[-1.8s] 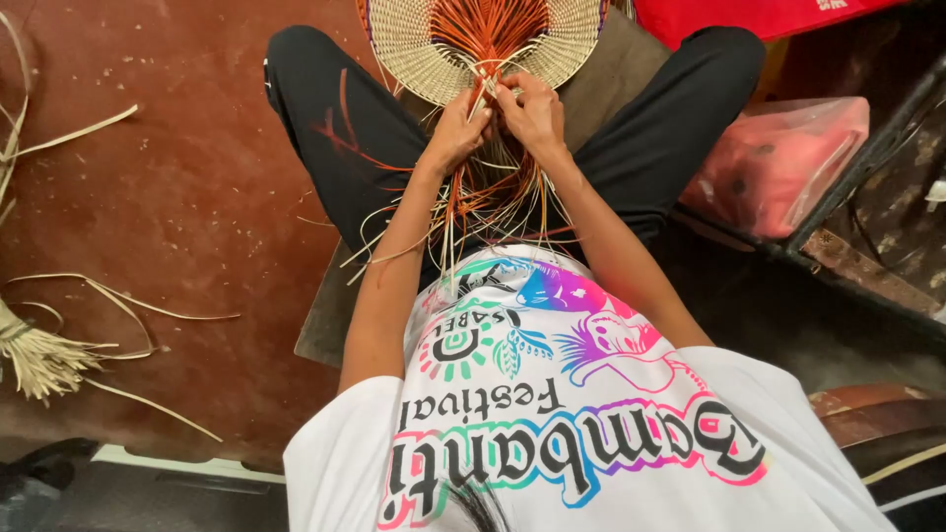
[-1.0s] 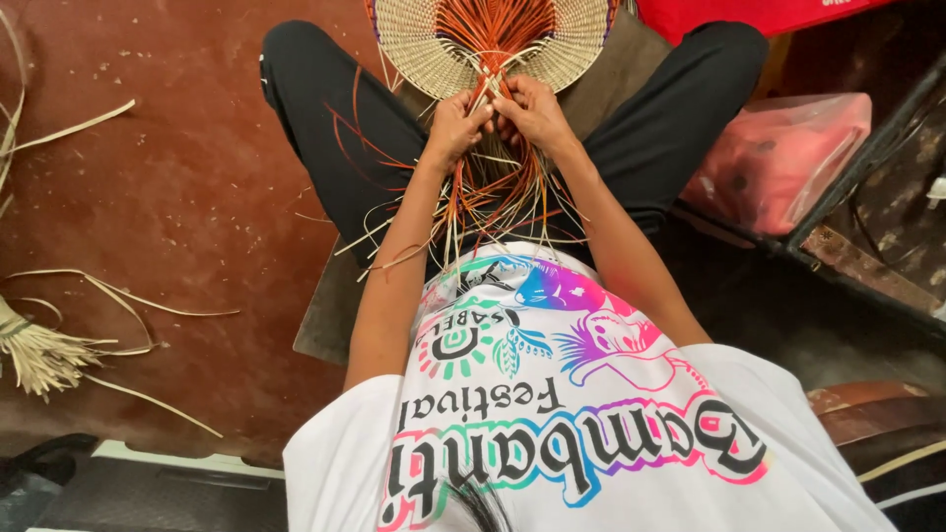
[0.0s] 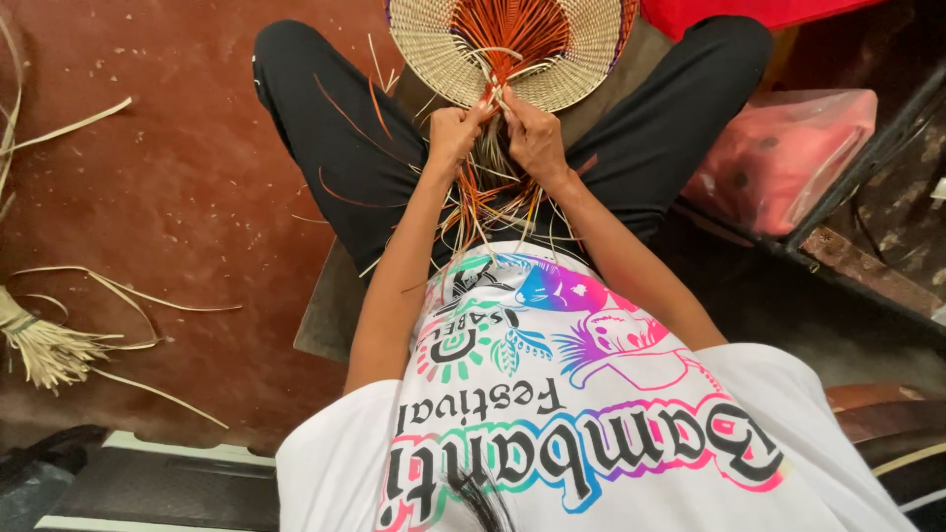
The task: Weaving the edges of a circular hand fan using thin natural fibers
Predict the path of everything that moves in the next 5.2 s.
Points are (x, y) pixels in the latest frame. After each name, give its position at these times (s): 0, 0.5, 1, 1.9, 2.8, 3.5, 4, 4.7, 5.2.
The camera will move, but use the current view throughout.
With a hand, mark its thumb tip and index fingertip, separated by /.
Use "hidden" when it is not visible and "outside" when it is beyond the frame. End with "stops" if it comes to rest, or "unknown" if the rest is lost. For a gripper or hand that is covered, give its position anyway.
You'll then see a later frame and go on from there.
round orange and cream woven hand fan: (511, 21) (508, 19) (505, 14) outside outside outside (510, 9) stops
left hand: (482, 105)/(478, 134) (493, 110)/(477, 144) (494, 112)/(494, 135) (502, 94)/(497, 90) (506, 101)/(504, 105) (497, 107)/(500, 100) (504, 104)/(502, 115) (494, 100)/(488, 121) (498, 99)/(497, 117)
right hand: (510, 115)/(506, 90) (510, 119)/(504, 91) (511, 114)/(507, 90) (519, 120)/(512, 85) (507, 110)/(515, 105) (505, 105)/(501, 94) outside (510, 100)/(508, 91) (516, 94)/(515, 88)

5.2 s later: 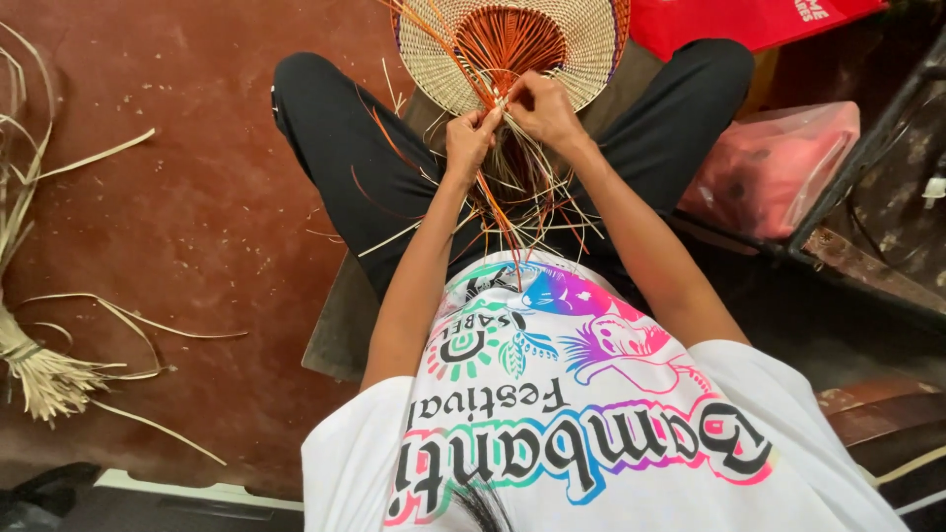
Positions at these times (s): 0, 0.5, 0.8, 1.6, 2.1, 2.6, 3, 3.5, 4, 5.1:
round orange and cream woven hand fan: (510, 25) (513, 10) (511, 6) (518, 13) (515, 12) (519, 11) (523, 7) (518, 23) (517, 36) (514, 47)
left hand: (497, 112)/(497, 129) (501, 108)/(500, 131) (501, 109)/(501, 125) (507, 117)/(503, 131) (511, 116)/(504, 135) (512, 115)/(502, 135) (514, 113)/(505, 131) (507, 110)/(502, 122) (498, 126)/(494, 125) (500, 141)/(506, 128)
right hand: (515, 107)/(513, 102) (536, 108)/(529, 114) (516, 121)/(520, 110) (498, 121)/(511, 112) (521, 95)/(524, 92) (523, 111)/(525, 109) (531, 129)/(528, 133) (482, 176)/(476, 184) (491, 153)/(493, 151) (496, 112)/(520, 134)

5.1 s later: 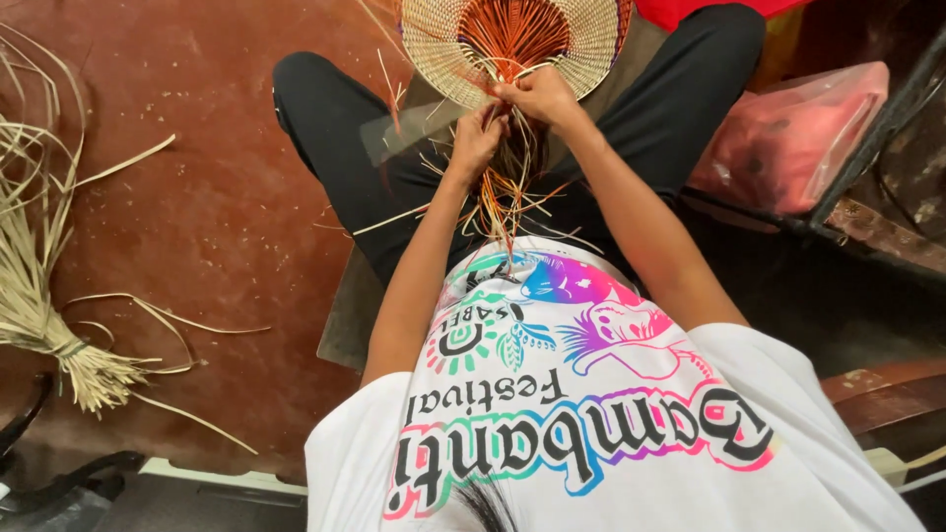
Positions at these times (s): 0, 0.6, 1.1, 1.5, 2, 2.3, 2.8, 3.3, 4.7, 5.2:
round orange and cream woven hand fan: (513, 21) (510, 32) (505, 41) (500, 39) (502, 22) (500, 25) (497, 29) (496, 25) (496, 36) (490, 35)
left hand: (503, 121)/(509, 107) (499, 118)/(503, 110) (498, 121)/(501, 109) (489, 102)/(501, 104) (490, 100)/(495, 126) (478, 93)/(495, 122) (495, 111)/(496, 129) (493, 107)/(498, 116) (477, 112)/(474, 109) (473, 109)/(475, 126)
right hand: (497, 91)/(524, 112) (521, 114)/(519, 113) (509, 116)/(519, 124) (510, 110)/(529, 131) (514, 118)/(522, 123) (511, 117)/(517, 120) (506, 121)/(510, 122) (507, 122)/(502, 116) (493, 110)/(501, 109) (490, 107)/(510, 104)

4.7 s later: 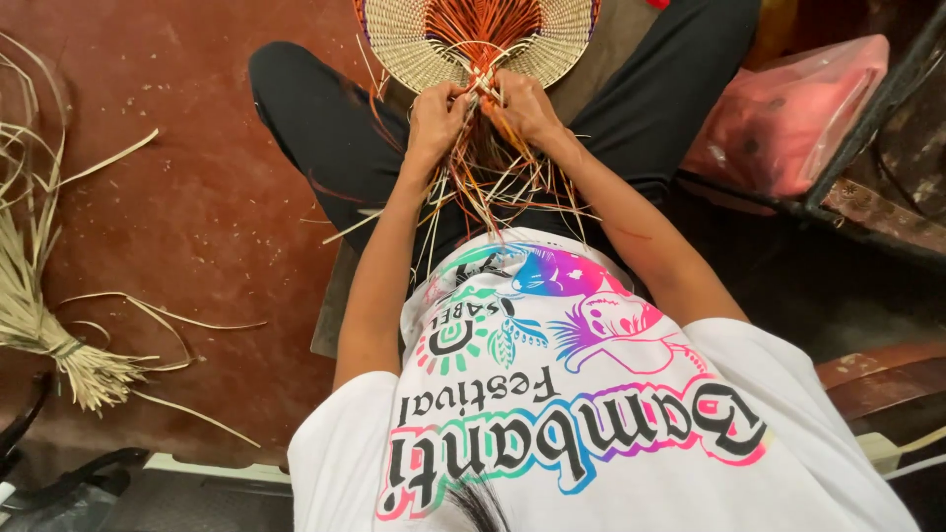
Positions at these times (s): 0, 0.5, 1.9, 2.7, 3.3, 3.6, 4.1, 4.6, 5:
round orange and cream woven hand fan: (480, 18) (473, 17) outside outside (463, 4) (462, 7) (475, 5) (476, 1) (456, 14)
left hand: (464, 100)/(462, 96) (459, 98)/(462, 115) (476, 50)/(477, 9) (468, 90)/(470, 90) (480, 111)/(480, 107) (501, 139)/(494, 140) (443, 97)/(436, 98) (490, 61)/(458, 98) (468, 109)/(457, 115)
right hand: (481, 97)/(490, 95) (478, 94)/(499, 90) (478, 87)/(476, 86) (477, 91)/(494, 90) (474, 86)/(509, 108) (478, 109)/(484, 100) (486, 105)/(476, 93) (488, 99)/(478, 92) (482, 107)/(471, 99)

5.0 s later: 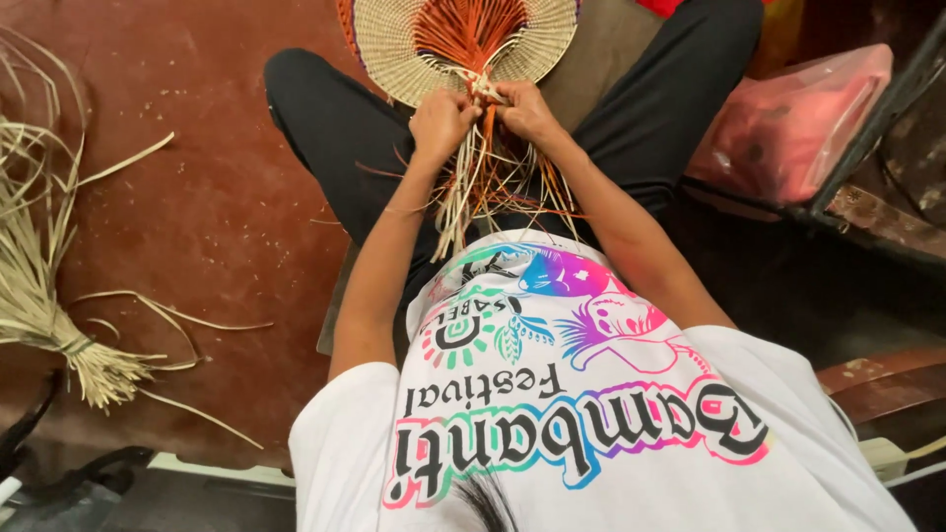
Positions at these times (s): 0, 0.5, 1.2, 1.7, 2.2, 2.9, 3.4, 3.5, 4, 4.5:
round orange and cream woven hand fan: (466, 21) (473, 23) (481, 26) (478, 31) (482, 36) (522, 44) (523, 49) (524, 50) (500, 40) (464, 42)
left hand: (474, 113)/(463, 119) (477, 107)/(468, 114) (483, 116)/(481, 128) (495, 118)/(480, 137) (471, 92)/(471, 139) (481, 99)/(481, 132) (510, 133)/(502, 131) (507, 139)/(501, 130) (482, 81)/(488, 112) (450, 84)/(462, 114)
right hand: (488, 111)/(477, 103) (481, 112)/(479, 106) (494, 119)/(483, 104) (496, 116)/(488, 100) (512, 116)/(504, 79) (519, 129)/(515, 94) (526, 139)/(521, 102) (521, 138)/(521, 102) (496, 120)/(498, 78) (495, 96)/(476, 70)

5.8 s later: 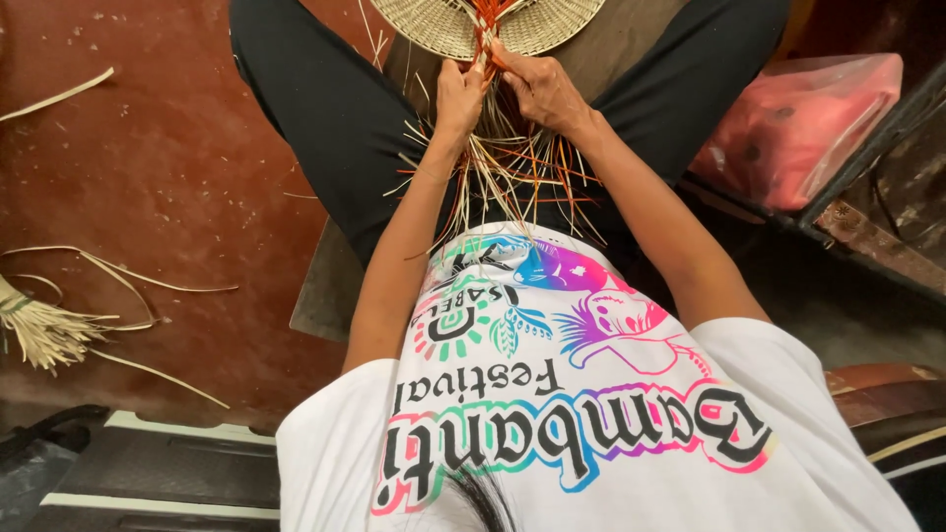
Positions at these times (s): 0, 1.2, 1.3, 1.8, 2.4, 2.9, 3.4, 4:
round orange and cream woven hand fan: (486, 10) outside outside outside outside outside outside outside
left hand: (478, 64)/(470, 76) (488, 73)/(492, 70) (487, 69)/(490, 73) (483, 60)/(494, 60) (491, 64)/(489, 67) (495, 61)/(492, 88) (498, 55)/(492, 79) (490, 56)/(485, 75)
right hand: (510, 76)/(494, 47) (503, 71)/(493, 69) (504, 66)/(496, 65) (497, 77)/(503, 63) (493, 65)/(486, 59) (485, 37)/(474, 44) (511, 61)/(508, 48) (501, 65)/(505, 56)

